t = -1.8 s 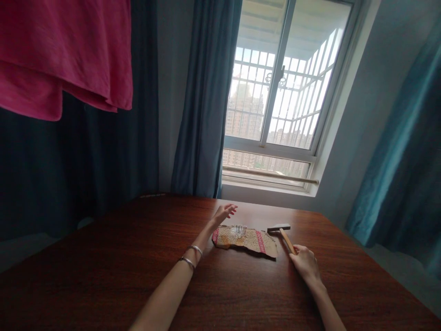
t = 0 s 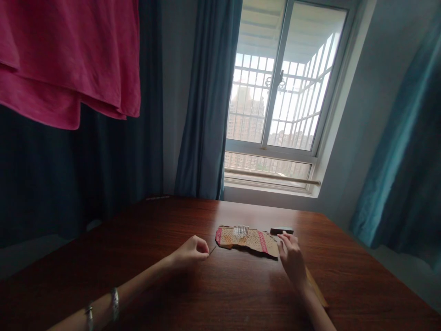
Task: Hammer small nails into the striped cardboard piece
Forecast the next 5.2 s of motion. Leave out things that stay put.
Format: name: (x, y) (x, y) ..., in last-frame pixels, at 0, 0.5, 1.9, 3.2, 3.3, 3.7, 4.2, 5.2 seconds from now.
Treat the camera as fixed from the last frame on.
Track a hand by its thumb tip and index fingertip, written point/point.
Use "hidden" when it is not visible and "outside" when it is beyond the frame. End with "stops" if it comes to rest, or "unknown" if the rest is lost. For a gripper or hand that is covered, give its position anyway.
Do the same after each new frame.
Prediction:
small metal nail: (212, 250) (244, 248) hidden (250, 232) stops
left hand: (208, 256)/(207, 258) (243, 255)/(240, 258) (237, 252)/(236, 263) (242, 213)/(245, 217) (244, 214)/(246, 218) (248, 220)/(249, 223) (249, 222)/(250, 224) (252, 230)/(251, 228)
right hand: (281, 244)/(278, 236) (254, 254)/(248, 250) (254, 227)/(252, 226) (252, 229)/(250, 227) stops

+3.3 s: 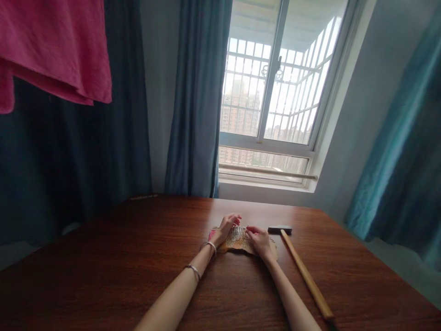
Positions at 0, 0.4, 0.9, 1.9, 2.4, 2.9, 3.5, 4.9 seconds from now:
wooden-handled hammer: (297, 260) (297, 260) (297, 260) (297, 260) (297, 260) (297, 260) (297, 258) (270, 245)
left hand: (239, 215)/(242, 219) (244, 221)/(245, 224) (245, 223)/(246, 225) (248, 231)/(247, 229) stops
right hand: (248, 230)/(245, 229) (248, 230)/(245, 229) (248, 231)/(245, 229) (249, 232)/(245, 231) (248, 233)/(244, 233) (248, 233)/(244, 233) (286, 241)/(287, 235) (270, 244)/(265, 246)

